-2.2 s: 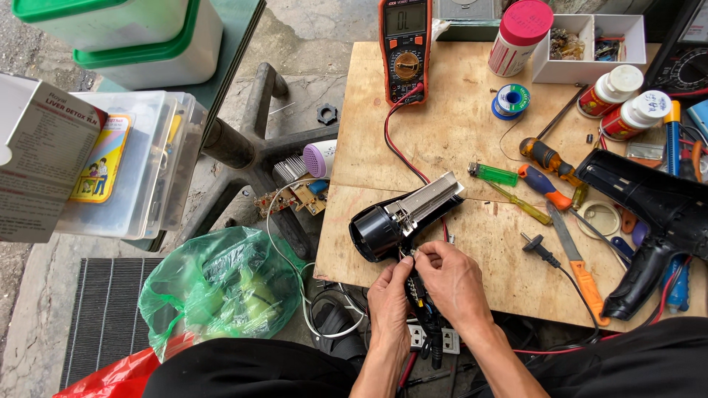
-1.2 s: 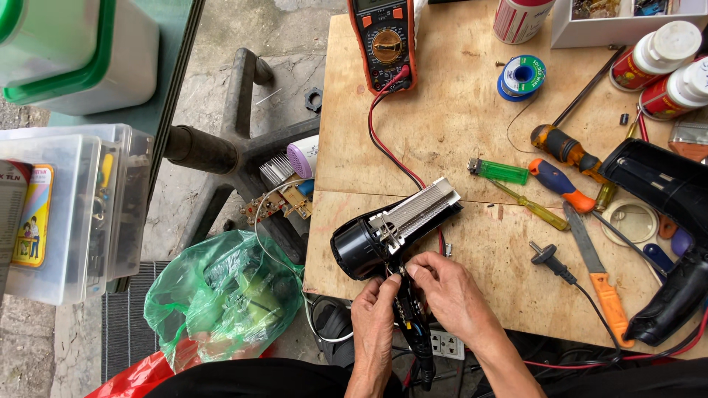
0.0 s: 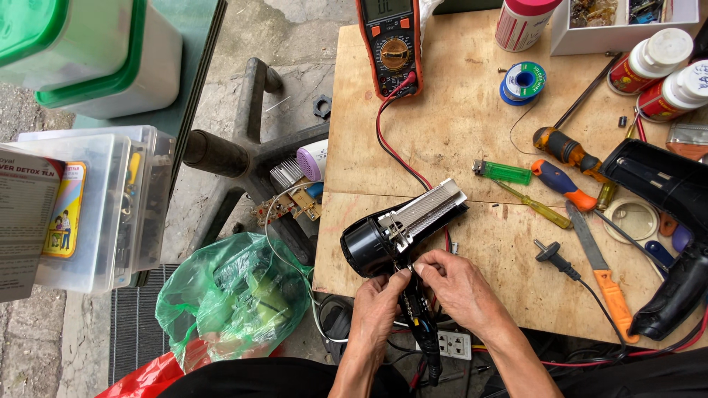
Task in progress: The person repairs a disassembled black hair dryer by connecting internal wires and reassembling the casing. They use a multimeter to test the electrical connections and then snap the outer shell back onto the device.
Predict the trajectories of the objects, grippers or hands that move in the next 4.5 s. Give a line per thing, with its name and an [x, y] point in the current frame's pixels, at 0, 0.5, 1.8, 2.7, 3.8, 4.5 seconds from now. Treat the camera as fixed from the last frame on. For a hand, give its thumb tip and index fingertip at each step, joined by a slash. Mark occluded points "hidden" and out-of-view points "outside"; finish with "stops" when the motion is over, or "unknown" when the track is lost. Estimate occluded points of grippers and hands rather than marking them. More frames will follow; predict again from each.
black hair dryer body with heating element: [393, 240] [392, 239] [393, 236] [397, 230] [401, 213] [402, 218]
black and gold hair dryer shell half: [680, 203] [680, 203] [680, 203] [680, 203] outside outside
left hand: [406, 269]/[410, 284] [419, 279]/[419, 272] [413, 274]/[414, 278] [401, 266]/[422, 258] [410, 248]/[417, 239] [389, 267]/[406, 257]
right hand: [418, 266]/[416, 277] [417, 267]/[409, 271] [422, 300]/[422, 286] [445, 290]/[437, 266] [672, 244]/outside [699, 292]/[684, 270]

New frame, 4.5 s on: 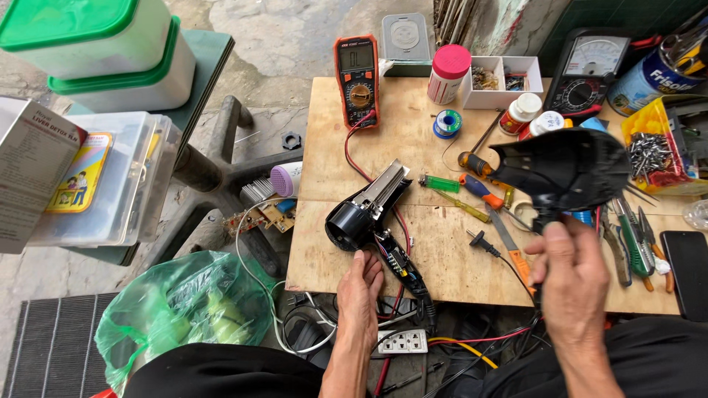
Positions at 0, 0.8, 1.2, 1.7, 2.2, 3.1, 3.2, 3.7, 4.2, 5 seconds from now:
black hair dryer body with heating element: [365, 217] [358, 237] [360, 236] [375, 233] [382, 242] [386, 249] [385, 249] [385, 249] [387, 248] [409, 226]
black and gold hair dryer shell half: [564, 175] [370, 208] [369, 207] [382, 197] [386, 195] [391, 197] [389, 199] [392, 198] [393, 195] [352, 226]
left hand: [356, 255]/[368, 254] [340, 219]/[328, 209] [350, 226]/[328, 210] [398, 203]/[366, 178] [393, 210]/[373, 181] [395, 214]/[379, 183] [391, 215]/[378, 185] [394, 212]/[377, 175] [397, 212]/[381, 181] [339, 173]/[397, 204]
right hand: [556, 226]/[549, 221] [388, 256]/[397, 228] [384, 258]/[395, 230] [389, 264]/[397, 235] [384, 289]/[405, 249] [387, 281]/[402, 254] [387, 280]/[402, 253] [391, 279]/[399, 250] [394, 283]/[402, 249] [453, 240]/[429, 242]

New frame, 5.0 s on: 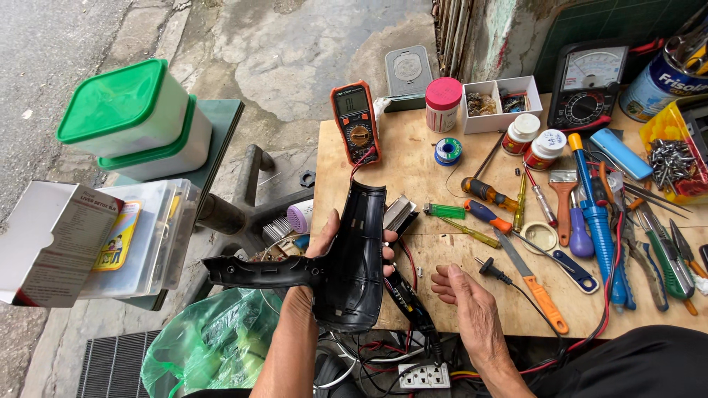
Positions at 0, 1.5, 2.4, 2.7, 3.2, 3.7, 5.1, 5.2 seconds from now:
black hair dryer body with heating element: [396, 263] [396, 263] [396, 263] [396, 267] [393, 268] [373, 262] [310, 289] [309, 287]
black and gold hair dryer shell half: [348, 263] [387, 235] [395, 234] [396, 234] [394, 232] [389, 231] [378, 234] [380, 226]
left hand: [334, 214]/[394, 238] [411, 213]/[389, 184] [406, 234]/[391, 197] [406, 234]/[392, 197] [406, 232]/[389, 200] [408, 223]/[383, 191] [366, 287]/[333, 247] [367, 286]/[333, 246]
right hand: [455, 269]/[436, 271] [467, 267]/[445, 273] [436, 277]/[419, 285] [425, 281]/[419, 300] [405, 295]/[412, 282] [405, 311]/[412, 280] [407, 306]/[422, 274] [409, 301]/[424, 269]

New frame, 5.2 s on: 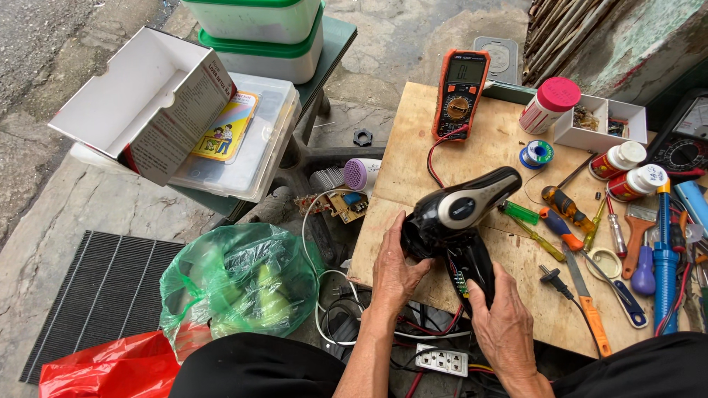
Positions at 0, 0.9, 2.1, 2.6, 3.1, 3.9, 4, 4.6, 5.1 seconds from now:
black hair dryer body with heating element: [429, 243] [430, 246] [440, 253] [447, 255] [440, 253] [454, 318] [450, 321] [460, 326] [465, 326]
black and gold hair dryer shell half: [462, 207] [453, 216] [447, 220] [448, 222] [448, 223] [498, 307] [495, 310] [502, 302] [505, 300]
left hand: [429, 261]/[403, 212] [428, 263]/[403, 214] [452, 306]/[453, 295] [415, 268]/[428, 281] [407, 204]/[419, 221] [449, 267]/[477, 270] [450, 270]/[476, 272] [460, 277]/[493, 271] [465, 271]/[486, 271]
right hand: [471, 288]/[493, 262] [462, 291]/[482, 266] [489, 304]/[486, 294] [473, 279]/[481, 267] [456, 273]/[458, 255] [524, 323]/[503, 278] [548, 308]/[521, 264] [494, 303]/[507, 255] [487, 305]/[509, 251]

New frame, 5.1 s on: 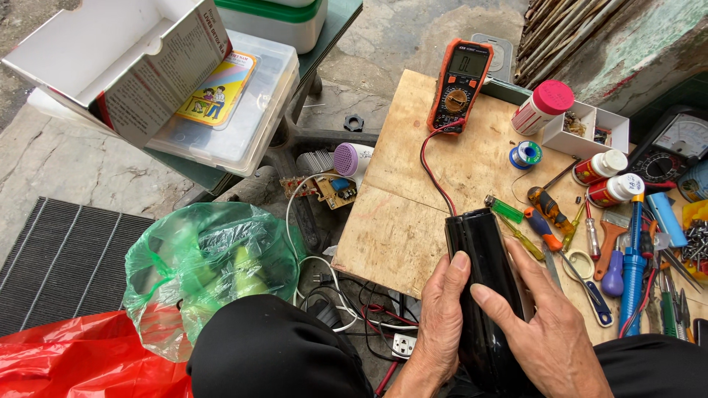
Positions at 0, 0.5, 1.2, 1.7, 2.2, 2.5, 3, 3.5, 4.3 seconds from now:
black hair dryer body with heating element: [470, 310] [470, 309] [466, 310] [449, 312] [426, 332] [463, 310] [450, 325] [456, 336] [445, 340]
black and gold hair dryer shell half: [498, 287] [498, 287] [490, 288] [474, 302] [459, 330] [469, 348] [443, 361] [453, 372] [446, 382]
left hand: [461, 257]/[480, 259] [460, 255]/[481, 256] [457, 255]/[479, 233] [462, 267]/[464, 268] [418, 278]/[435, 248] [438, 310]/[437, 258] [434, 339]/[417, 299] [459, 361]/[429, 302] [441, 372]/[410, 310]
right hand: [480, 292]/[504, 240] [480, 292]/[506, 238] [476, 299]/[502, 243] [493, 295]/[479, 258] [520, 298]/[476, 290] [514, 300]/[472, 301] [506, 312]/[474, 289] [485, 323]/[478, 290] [478, 337]/[470, 291]

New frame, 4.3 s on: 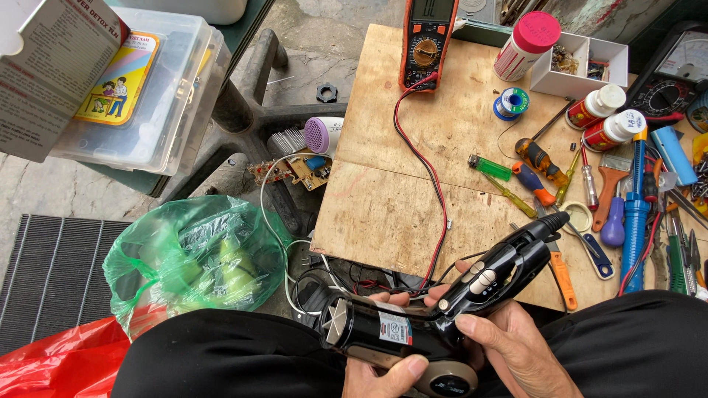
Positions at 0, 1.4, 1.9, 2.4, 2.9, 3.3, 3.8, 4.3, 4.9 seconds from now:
black hair dryer body with heating element: [426, 325] [448, 395] [449, 394] [446, 391] [442, 392] stops
black and gold hair dryer shell half: [428, 368] outside outside outside outside outside outside outside outside
left hand: [418, 363]/[388, 297] [469, 338]/[451, 304] [460, 330]/[454, 307] [446, 327]/[457, 317] [444, 323]/[456, 313] [440, 325]/[457, 316] [434, 328]/[458, 318] [434, 333]/[455, 325] [436, 336]/[454, 322]
right hand: [461, 318]/[454, 267] [467, 358]/[440, 315] [467, 351]/[442, 318] [465, 350]/[441, 326] [467, 333]/[439, 318] [463, 336]/[440, 326] [461, 344]/[438, 320] [462, 357]/[447, 319] [464, 360]/[446, 317]

